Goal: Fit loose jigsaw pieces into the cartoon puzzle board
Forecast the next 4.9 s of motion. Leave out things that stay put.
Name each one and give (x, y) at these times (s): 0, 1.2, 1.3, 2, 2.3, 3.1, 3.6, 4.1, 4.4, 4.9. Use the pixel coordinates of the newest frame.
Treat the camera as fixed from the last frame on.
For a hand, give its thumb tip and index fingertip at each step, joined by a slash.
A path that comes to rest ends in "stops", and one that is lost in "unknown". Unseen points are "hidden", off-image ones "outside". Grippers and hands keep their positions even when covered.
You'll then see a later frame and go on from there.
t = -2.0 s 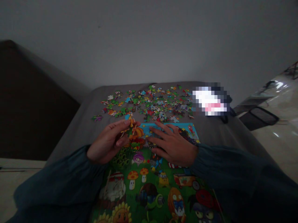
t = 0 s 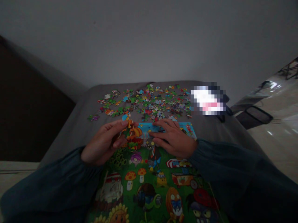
orange and blue jigsaw piece cluster: (127, 121) (149, 144) (150, 143) (147, 139) (142, 134) (143, 137) (142, 138) (142, 137) (142, 139) (142, 135)
green jigsaw piece: hidden hidden hidden hidden (150, 144) (157, 189) (158, 190) (158, 193) hidden hidden
left hand: (131, 123)/(134, 127) (150, 144)/(146, 154) (151, 145)/(146, 155) (149, 138)/(143, 149) (142, 130)/(143, 140) (143, 135)/(141, 142) (144, 136)/(142, 143) (142, 136)/(149, 136) (142, 137)/(146, 138) (143, 133)/(144, 140)
right hand: (154, 140)/(149, 136) (153, 145)/(143, 136) (153, 143)/(145, 138) (149, 151)/(146, 135) (151, 148)/(147, 135) (160, 202)/(152, 192) (164, 207)/(149, 194) (166, 209)/(151, 198) (150, 160)/(148, 150) (152, 146)/(155, 144)

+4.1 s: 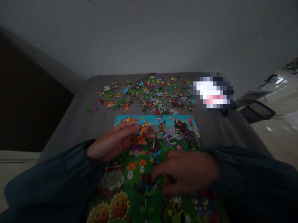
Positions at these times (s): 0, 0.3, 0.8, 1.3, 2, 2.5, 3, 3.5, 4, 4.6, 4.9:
orange and blue jigsaw piece cluster: (142, 129) (142, 131) (142, 127) (147, 132) (146, 132) (146, 132) (147, 131) (145, 134) (124, 115) hidden hidden
orange and grey jigsaw piece: hidden hidden (153, 135) (157, 130) (156, 131) (155, 131) (157, 130) (155, 132) (151, 136) (153, 137) (154, 137)
left hand: (143, 127)/(149, 128) (142, 129)/(146, 129) (143, 125)/(144, 132) (150, 134)/(147, 130) (149, 133)/(150, 131) (147, 130)/(148, 136) (147, 131)/(149, 127) (150, 135)/(149, 130) (127, 113)/(128, 109) (109, 106)/(109, 101) (108, 107)/(104, 106)
right hand: (165, 197)/(151, 187) (151, 152)/(148, 142) (153, 137)/(155, 136) (154, 131)/(161, 132) (153, 134)/(161, 141) (151, 136)/(160, 141) (151, 135)/(162, 141) (151, 136)/(161, 141) (154, 139)/(150, 134) (157, 138)/(147, 133) (157, 135)/(149, 133)

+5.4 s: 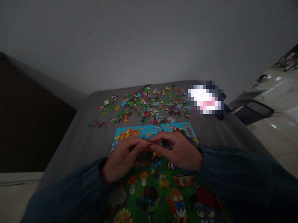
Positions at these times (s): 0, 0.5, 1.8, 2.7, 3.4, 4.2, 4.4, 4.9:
orange and blue jigsaw piece cluster: hidden hidden (146, 147) (149, 148) (147, 149) (139, 143) (141, 143) (138, 133)
orange and grey jigsaw piece: (151, 144) (155, 134) hidden hidden hidden hidden hidden hidden
orange-yellow jigsaw piece: (126, 119) (126, 119) (126, 119) (122, 121) hidden hidden hidden (154, 127)
left hand: (150, 145)/(153, 150) (148, 142)/(151, 135) (149, 149)/(152, 149) (125, 122)/(123, 119) (151, 157)/(149, 161) (145, 146)/(149, 149) (145, 146)/(151, 144) (139, 135)/(134, 153)
right hand: (151, 147)/(148, 145) (152, 139)/(154, 144) (153, 148)/(149, 147) (153, 149)/(149, 152) (150, 147)/(151, 155) (150, 158)/(147, 146) (149, 154)/(150, 152) (156, 134)/(158, 139)

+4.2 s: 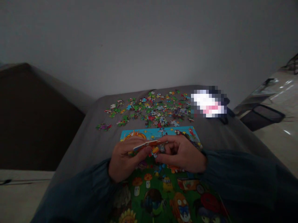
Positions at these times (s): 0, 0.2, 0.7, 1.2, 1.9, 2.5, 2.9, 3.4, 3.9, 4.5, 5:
orange and blue jigsaw piece cluster: (145, 145) (146, 145) (144, 135) (145, 142) (146, 137) (149, 140) (149, 141) (149, 141) (149, 145) (148, 135) (151, 137)
orange-yellow jigsaw piece: hidden hidden (159, 129) (155, 140) (154, 163) (159, 138) (159, 142) (159, 144) (156, 146) (154, 150) (150, 153)
left hand: (150, 148)/(154, 151) (150, 148)/(156, 146) (145, 137)/(140, 154) (153, 146)/(150, 152) (149, 138)/(148, 146) (151, 142)/(150, 148) (152, 142)/(152, 149) (152, 143)/(150, 147) (154, 147)/(150, 153) (149, 139)/(144, 153) (155, 144)/(151, 153)
right hand: (155, 159)/(152, 148) (155, 155)/(155, 154) (161, 136)/(162, 141) (157, 143)/(161, 145) (157, 166)/(161, 165) (158, 141)/(156, 137) (157, 144)/(155, 144) (160, 139)/(150, 140) (158, 147)/(153, 148) (155, 153)/(159, 148) (152, 158)/(154, 152)

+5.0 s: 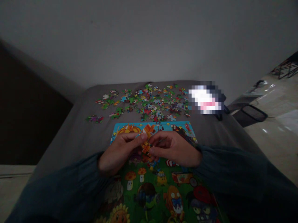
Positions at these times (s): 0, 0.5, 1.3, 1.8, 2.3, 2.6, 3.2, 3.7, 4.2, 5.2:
orange and blue jigsaw piece cluster: (147, 131) (147, 132) (144, 129) (147, 133) (147, 134) (147, 135) (147, 134) (147, 133) (137, 123) (145, 136)
left hand: (151, 138)/(146, 148) (150, 138)/(147, 147) (147, 134)/(145, 140) (151, 140)/(148, 144) (151, 142)/(146, 148) (152, 144)/(146, 150) (152, 143)/(148, 145) (152, 141)/(147, 144) (144, 132)/(138, 133) (148, 140)/(143, 142)
right hand: (147, 153)/(150, 147) (150, 147)/(151, 143) (149, 145)/(152, 145) (149, 148)/(153, 144) (150, 150)/(154, 146) (150, 151)/(154, 147) (149, 150)/(153, 146) (149, 149)/(152, 144) (148, 151)/(146, 145) (151, 145)/(154, 131)

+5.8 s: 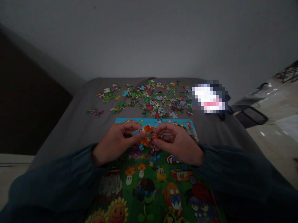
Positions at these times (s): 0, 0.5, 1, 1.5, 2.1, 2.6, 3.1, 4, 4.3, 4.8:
orange and blue jigsaw piece cluster: (146, 133) (143, 129) (143, 130) (147, 134) (127, 125) (135, 128) (149, 133) (148, 135) (133, 129) (117, 126)
left hand: (150, 135)/(145, 135) (147, 132)/(143, 136) (148, 134)/(145, 136) (149, 139)/(147, 139) (129, 128)/(128, 131) (137, 128)/(132, 133) (154, 137)/(146, 137) (153, 144)/(149, 140) (135, 135)/(133, 132) (120, 131)/(123, 127)
right hand: (152, 143)/(154, 136) (153, 142)/(152, 133) (154, 140)/(151, 125) (153, 142)/(152, 128) (157, 139)/(151, 132) (145, 161)/(143, 153) (147, 146)/(149, 135) (147, 146)/(147, 137) (149, 145)/(149, 134) (152, 144)/(148, 135)

